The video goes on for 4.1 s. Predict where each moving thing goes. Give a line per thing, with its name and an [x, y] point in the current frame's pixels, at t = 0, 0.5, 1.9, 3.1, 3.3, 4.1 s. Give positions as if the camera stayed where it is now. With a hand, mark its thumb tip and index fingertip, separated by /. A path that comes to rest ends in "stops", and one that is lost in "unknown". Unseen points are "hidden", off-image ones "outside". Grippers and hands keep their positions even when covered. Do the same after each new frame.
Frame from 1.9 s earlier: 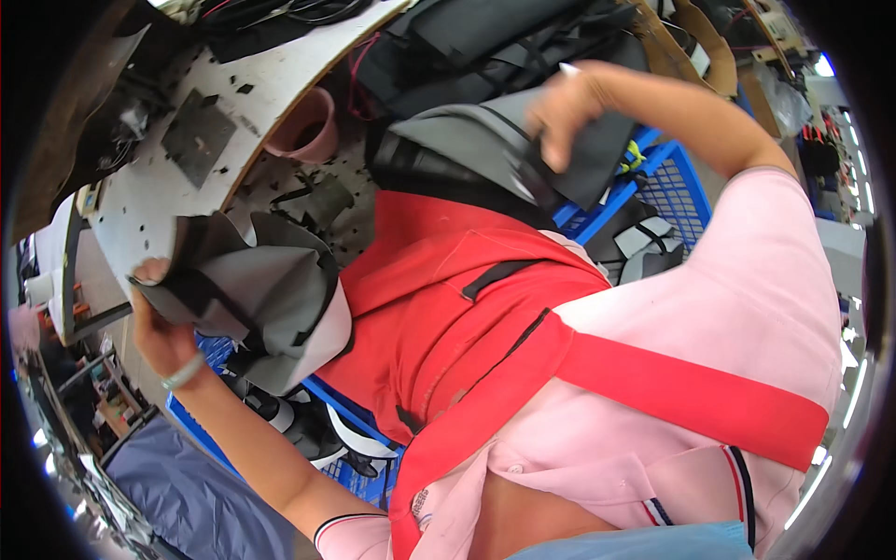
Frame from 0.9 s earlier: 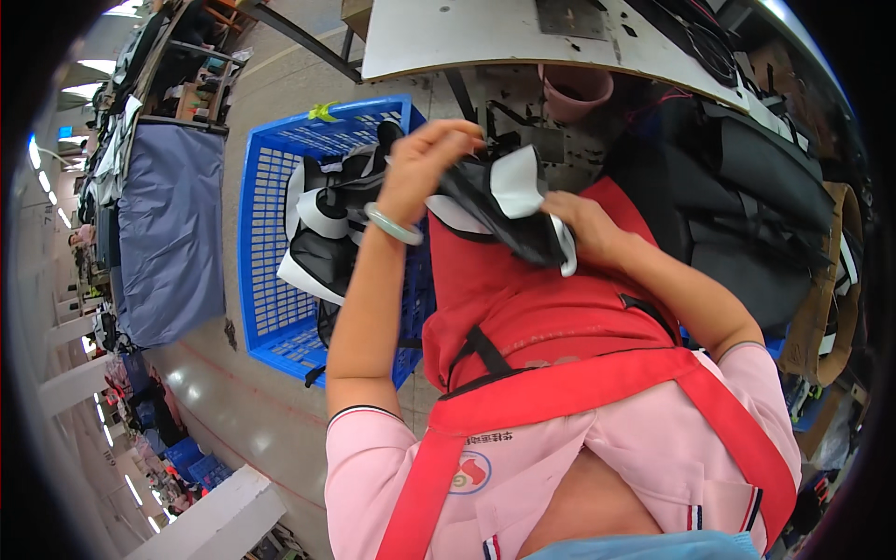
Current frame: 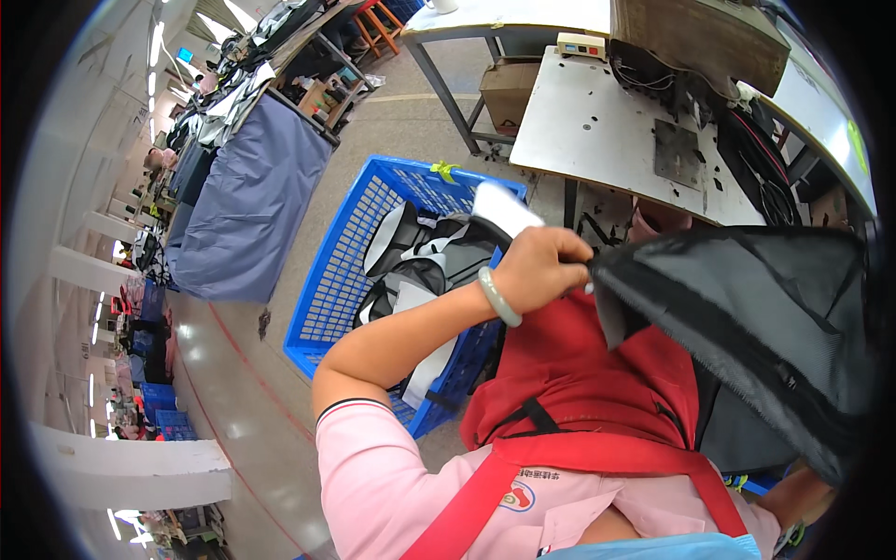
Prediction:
gray and black mesh bag panel: [742, 322] [730, 334] [726, 294] hidden hidden hidden
gray and black mesh bag panel: [483, 245] [558, 291] [606, 189] [606, 300] [609, 320] [711, 287]
gray and black mesh bag panel: hidden hidden hidden [489, 265] [489, 265] [633, 302]
left hand: [583, 275]/[588, 267] [728, 357]/[733, 332] [668, 109]/[662, 104] [678, 384]/[690, 381] [500, 288]/[501, 262] [672, 385]/[704, 372]
right hand: [838, 389]/[838, 380] [745, 357]/[750, 283] [715, 127]/[710, 129] [678, 338]/[668, 330] [683, 345]/[673, 341] [696, 416]/[705, 334]

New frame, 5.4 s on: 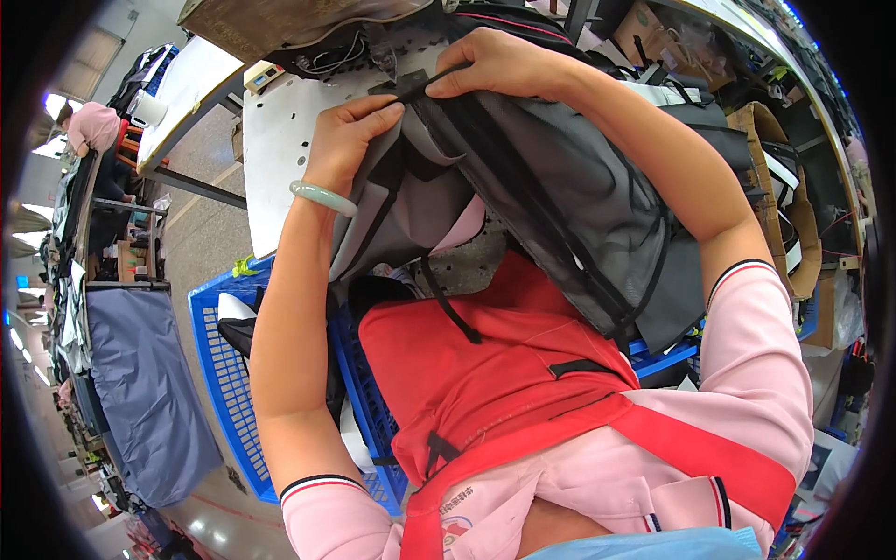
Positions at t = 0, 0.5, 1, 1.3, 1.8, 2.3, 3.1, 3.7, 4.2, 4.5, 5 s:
gray and black mesh bag panel: [574, 203] [574, 195] [661, 279] hidden hidden hidden hidden hidden hidden hidden hidden
gray and black mesh bag panel: [403, 203] [403, 192] [438, 244] [463, 303] [400, 339] [419, 328] [606, 384] [608, 311] [605, 271] [644, 249] [605, 259]
gray and black mesh bag panel: hidden hidden hidden hidden [280, 374] [287, 352] [452, 528] [441, 400] [451, 385] [460, 391] [455, 380]
left hand: [399, 108]/[399, 102] [383, 86]/[386, 78] [373, 225]/[384, 218] [415, 282]/[427, 268] [525, 359]/[530, 351] [327, 336]/[324, 332] [478, 365]/[477, 326] [445, 254]/[449, 234] [448, 257]/[447, 239] [462, 268]/[468, 254] [449, 264]/[458, 249]
right hand: [434, 93]/[455, 93] [424, 68]/[431, 68] [638, 365]/[640, 354] [646, 471]/[642, 461] [494, 306]/[486, 281] [526, 299]/[506, 271] [512, 373]/[471, 284] [481, 238]/[452, 186] [496, 255]/[459, 216] [515, 242]/[483, 230] [503, 265]/[478, 240]

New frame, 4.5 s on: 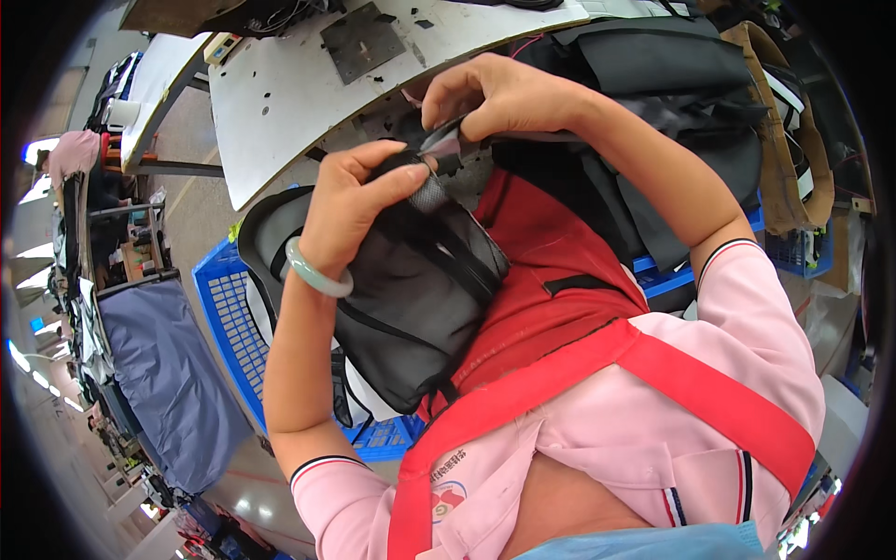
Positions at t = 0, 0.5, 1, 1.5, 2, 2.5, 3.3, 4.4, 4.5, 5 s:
gray and black mesh bag panel: [616, 123] [575, 143] [537, 126] [569, 139] [540, 128] [572, 134] [516, 163] [416, 225] [397, 226] [294, 414]
gray and black mesh bag panel: [399, 287] [398, 279] [393, 285] [394, 289] [407, 288] [395, 291] [387, 308] [249, 333] [255, 334] [260, 283]
left hand: [416, 169]/[424, 157] [403, 168]/[414, 154] [406, 164]/[412, 150] [408, 165]/[400, 151] [408, 186]/[419, 178] [380, 163]/[370, 147] [390, 211]/[394, 193] [327, 291]/[340, 312] [312, 283]/[320, 305] [147, 367]/[153, 351]
right hand: [474, 137]/[439, 132] [467, 166]/[438, 145] [444, 178]/[426, 138] [454, 161]/[442, 149] [460, 164]/[441, 150] [438, 167]/[436, 158] [461, 152]/[440, 129] [387, 314]/[381, 303] [389, 322]/[385, 312] [376, 340]/[366, 336]

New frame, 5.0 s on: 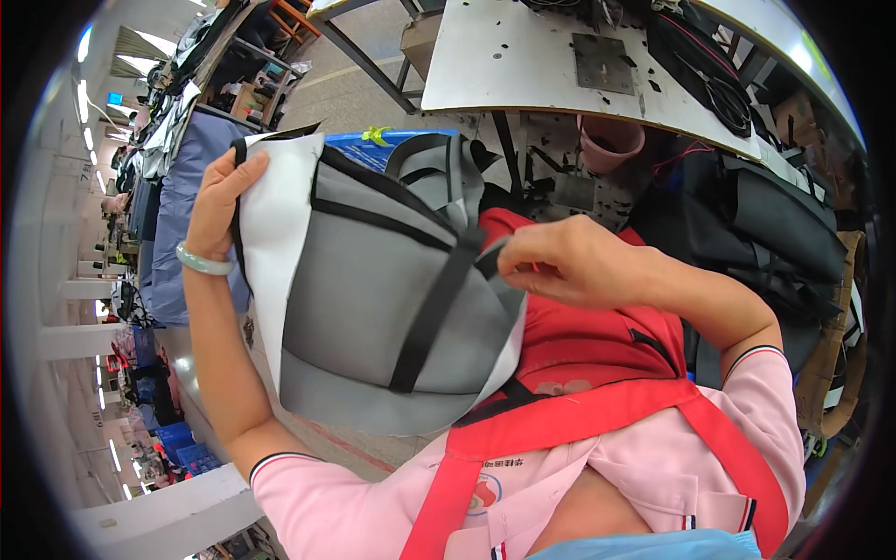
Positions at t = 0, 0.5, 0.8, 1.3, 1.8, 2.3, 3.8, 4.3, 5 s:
gray and black mesh bag panel: [392, 294] [404, 275] [429, 282] [425, 276] [491, 322] [523, 325] [584, 243] [600, 235] [559, 293]
gray and black mesh bag panel: [420, 175] [436, 124] [441, 131] [459, 135] [515, 183] [573, 201] [688, 175] [688, 172] [689, 250]
gray and black mesh bag panel: hidden hidden hidden hidden hidden [438, 197] [543, 112] [542, 104] [498, 176]
left hand: [262, 158]/[277, 152] [427, 211]/[408, 209] [461, 219]/[472, 214] [454, 198]/[464, 202] [497, 186]/[502, 172] [454, 184]/[451, 168] [604, 52]/[599, 51] [592, 31]/[588, 27] [532, 203]/[528, 198]
right hand: [521, 278]/[515, 270] [459, 211]/[439, 147] [463, 208]/[449, 142] [492, 189]/[475, 139] [583, 258]/[577, 219] [665, 271]/[668, 240] [641, 64]/[640, 66] [633, 43]/[627, 41] [754, 207]/[781, 179]

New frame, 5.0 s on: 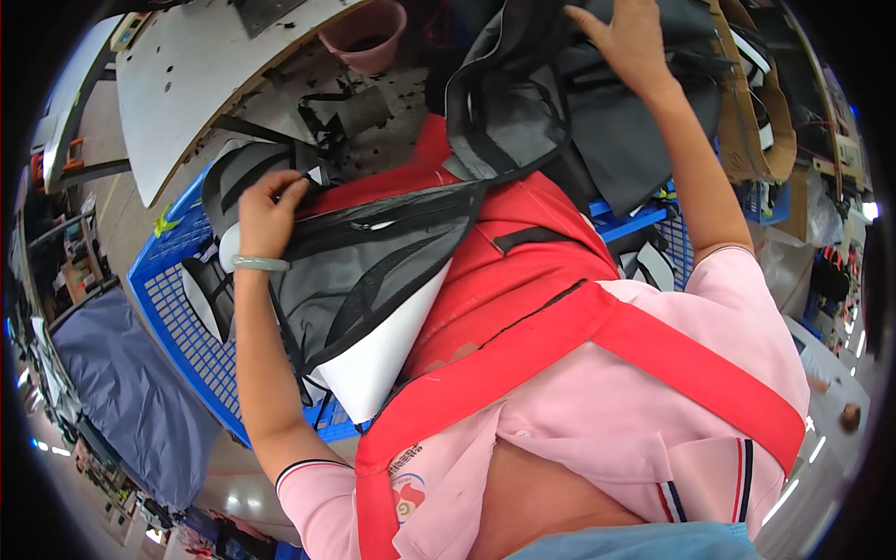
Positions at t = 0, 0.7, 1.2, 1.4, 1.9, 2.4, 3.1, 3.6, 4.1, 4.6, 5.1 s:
gray and black mesh bag panel: [371, 287] [502, 220] [613, 127] [634, 137] stops
gray and black mesh bag panel: [511, 98] outside stops
gray and black mesh bag panel: [252, 189] [257, 179] [263, 180] [251, 207] [448, 67] [483, 68] [576, 159] [477, 59] [439, 48] [472, 74] [640, 298]
gray and black mesh bag panel: hidden hidden hidden hidden [266, 346] [272, 303] [199, 322] [250, 129] [244, 115] [228, 150] [342, 163]
left hand: [302, 184]/[298, 179] [249, 193]/[248, 188] [264, 197]/[262, 197] [321, 206]/[319, 196] [276, 268]/[264, 246] [348, 230]/[334, 209] [386, 191]/[400, 130] outside outside [149, 57]/[168, 43] [236, 92]/[263, 74]
right hand: [571, 7]/outside [662, 64]/[649, 57] [669, 73]/[682, 67] [572, 62]/[582, 22] [576, 69]/[542, 61] [598, 82]/[562, 72] [371, 73]/[407, 67] outside outside outside [634, 333]/[633, 330]

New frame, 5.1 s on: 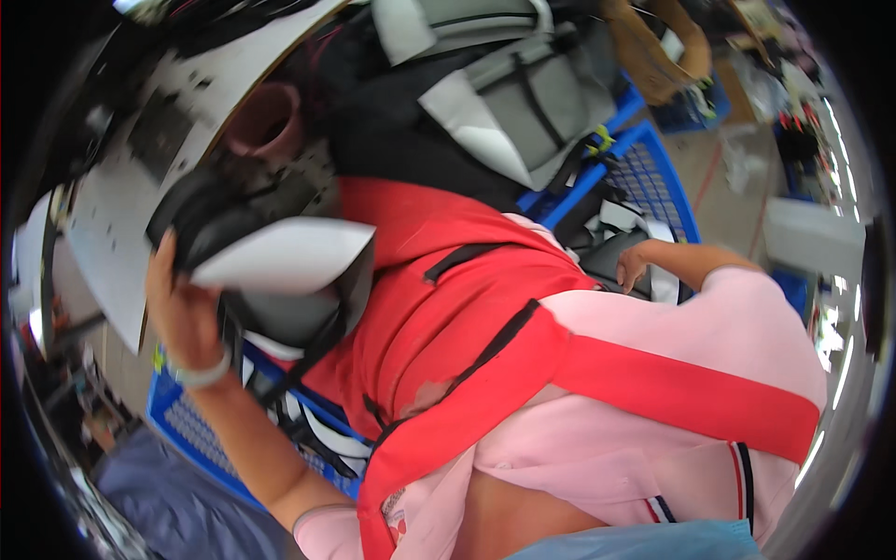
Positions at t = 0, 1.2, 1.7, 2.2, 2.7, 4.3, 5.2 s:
gray and black mesh bag panel: [273, 266] [437, 164] [412, 224] [315, 126] [357, 190] [352, 117] hidden
gray and black mesh bag panel: hidden [211, 362] [237, 373] [266, 365] [261, 380] [217, 271] [233, 302]
left hand: [165, 244]/[179, 219] [271, 296]/[267, 275] [312, 334]/[293, 319] [207, 237]/[208, 232] [239, 262]/[224, 248] [89, 151]/[88, 141] [323, 295]/[317, 287]
right hand: [625, 290]/[624, 287] outside [361, 174]/[301, 182] [363, 37]/[320, 18] [269, 240]/[210, 229] [107, 69]/[115, 70] [574, 203]/[584, 206]

